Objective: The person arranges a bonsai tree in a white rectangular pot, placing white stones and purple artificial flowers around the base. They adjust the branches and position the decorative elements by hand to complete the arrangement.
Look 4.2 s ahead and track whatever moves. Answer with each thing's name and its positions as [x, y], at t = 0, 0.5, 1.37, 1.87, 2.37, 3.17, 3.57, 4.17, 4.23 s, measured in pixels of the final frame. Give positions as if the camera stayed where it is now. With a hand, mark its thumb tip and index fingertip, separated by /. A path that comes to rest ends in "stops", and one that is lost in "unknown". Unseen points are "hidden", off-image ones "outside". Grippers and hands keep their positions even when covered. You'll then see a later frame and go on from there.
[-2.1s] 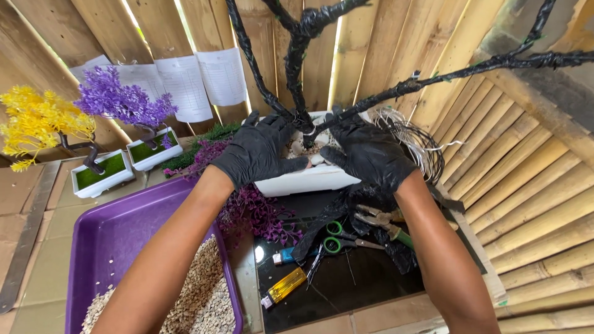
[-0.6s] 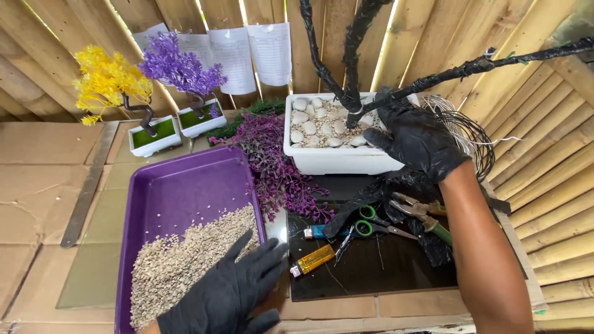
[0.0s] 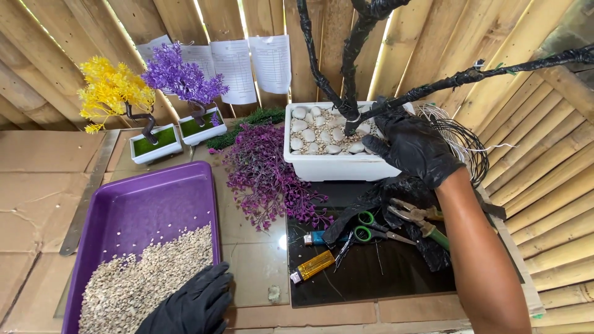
purple plastic tray of pebbles: [148, 252] [143, 247] hidden hidden [120, 241] [113, 237] stops
left hand: [227, 311]/[231, 287] [203, 315]/[202, 301] unknown

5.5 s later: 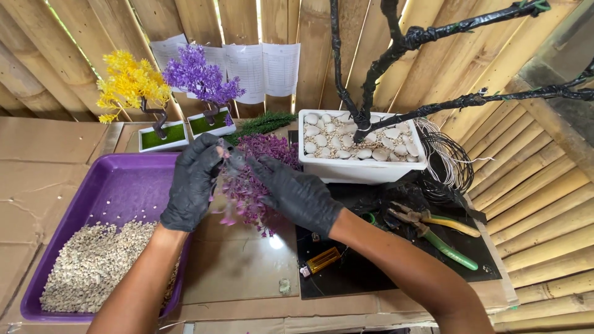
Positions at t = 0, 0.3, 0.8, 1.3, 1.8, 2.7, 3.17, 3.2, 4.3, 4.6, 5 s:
purple artificial flower sprig: hidden hidden hidden hidden hidden [347, 198] [402, 199] [406, 197] [472, 90] [454, 78] [439, 73]
left hand: [225, 146]/[227, 150] [223, 142]/[224, 148] [260, 165]/[255, 145] [260, 183]/[265, 163] [257, 176]/[256, 155] [275, 205]/[263, 163] [259, 180]/[246, 133] [255, 173]/[244, 128] [336, 122]/[343, 114] [344, 125]/[348, 116] [346, 122]/[348, 115]
right hand: [255, 199]/[244, 158] [262, 204]/[252, 183] [254, 216]/[244, 194] [279, 197]/[282, 183] [305, 185]/[306, 171] [365, 198]/[371, 186] [437, 202]/[434, 192] [442, 201]/[438, 193] [423, 111]/[423, 115] [408, 101]/[405, 106] [399, 90]/[401, 90]

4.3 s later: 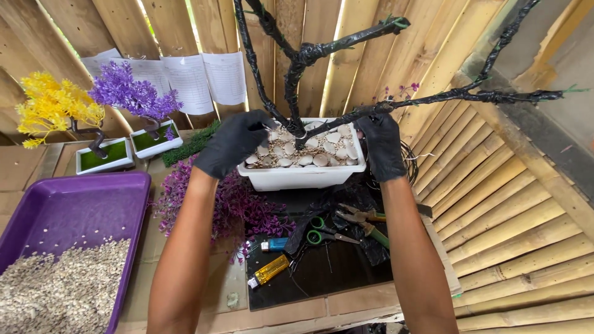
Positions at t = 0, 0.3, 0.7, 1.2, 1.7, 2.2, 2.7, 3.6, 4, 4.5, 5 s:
purple artificial flower sprig: [397, 95] [378, 84] [366, 79] [364, 83] [363, 83] [362, 82] [362, 82] [361, 83] [361, 83] [364, 83] [374, 81]
purple artificial flower sprig: [277, 130] hidden hidden hidden hidden hidden hidden [282, 137] [284, 138] [261, 137] [261, 137]
left hand: [269, 134]/[276, 125] [278, 135]/[282, 127] [281, 133]/[284, 125] [281, 133]/[285, 125] [279, 129]/[284, 123] [282, 131]/[285, 122] [284, 130]/[289, 123] [286, 133]/[290, 127] [288, 133]/[291, 128] [256, 103]/[260, 100] [257, 138]/[256, 128]
right hand: [356, 117]/[357, 121] [340, 108]/[337, 113] [332, 98]/[335, 97] [329, 98]/[334, 104] [328, 106]/[328, 112] [325, 99]/[331, 103] [324, 99]/[330, 103] [323, 101]/[327, 107] [322, 102]/[326, 105] [327, 100]/[332, 102] [362, 114]/[371, 106]

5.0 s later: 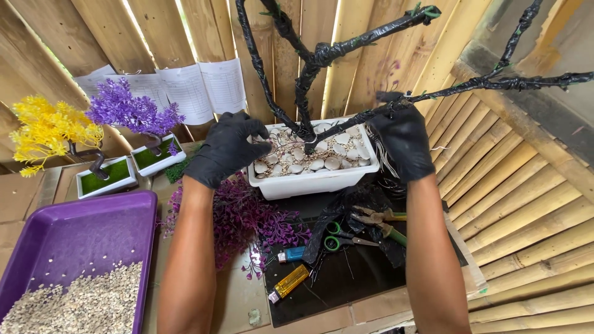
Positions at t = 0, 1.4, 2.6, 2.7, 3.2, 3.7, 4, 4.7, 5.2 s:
purple artificial flower sprig: [385, 79] [386, 194] [348, 159] [350, 160] [351, 160] [351, 159] [346, 162] [347, 160] [346, 157]
left hand: [269, 147]/[266, 137] [317, 180]/[324, 176] [273, 164]/[261, 125] [276, 167]/[264, 123] [278, 174]/[265, 122] [276, 179]/[266, 125] [278, 177]/[265, 122] [281, 183]/[269, 121] [280, 183]/[269, 122]
right hand: [375, 114]/[383, 105] [364, 194]/[351, 171] [323, 150]/[329, 136] [325, 153]/[334, 137] [328, 155]/[334, 138] [331, 154]/[332, 139] [324, 153]/[324, 144] [328, 149]/[327, 143] [322, 149]/[319, 143]

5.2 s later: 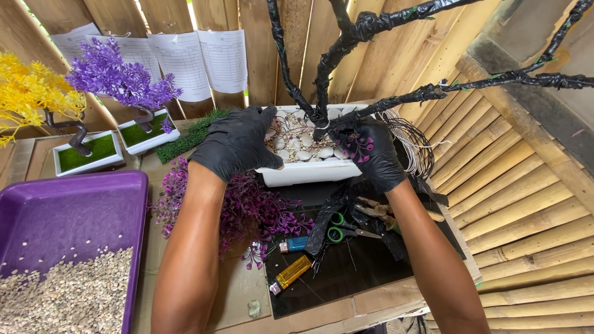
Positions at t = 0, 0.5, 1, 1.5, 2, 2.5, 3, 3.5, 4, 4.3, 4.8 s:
purple artificial flower sprig: [355, 145] [355, 143] [354, 146] [351, 148] [351, 148] [365, 141] [349, 142] [342, 136] hidden hidden hidden
left hand: [284, 169]/[274, 103] [283, 171]/[274, 105] [285, 168]/[274, 105] [283, 169]/[271, 107] [284, 169]/[272, 105] [285, 167]/[274, 105] [284, 162]/[273, 103] [284, 150]/[272, 98] [285, 148]/[273, 101] stops
right hand: [330, 135]/[328, 128] [335, 128]/[334, 123] [340, 124]/[336, 123] [347, 118]/[339, 119] [353, 115]/[343, 117] [368, 147]/[371, 122] [363, 137]/[357, 137] [330, 144]/[336, 137] [335, 139]/[332, 130] [335, 138]/[334, 133] [331, 136]/[333, 128]

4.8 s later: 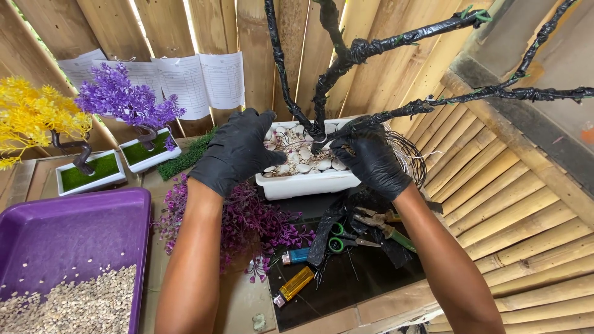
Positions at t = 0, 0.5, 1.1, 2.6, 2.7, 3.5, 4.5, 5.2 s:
purple artificial flower sprig: hidden hidden hidden [263, 197] [265, 194] [319, 196] [364, 150] [354, 141]
left hand: [286, 158]/[274, 113] [287, 159]/[275, 113] [283, 130]/[275, 95] [233, 226]/[232, 199] [233, 226]/[233, 199] [315, 209]/[318, 193] [306, 157]/[305, 133] [299, 157]/[306, 131]
right hand: [329, 148]/[330, 141] [332, 150]/[331, 142] [378, 143]/[377, 130] [287, 205]/[288, 193] [292, 199]/[291, 191] [306, 201]/[310, 190] [329, 151]/[342, 150] [329, 142]/[335, 142]

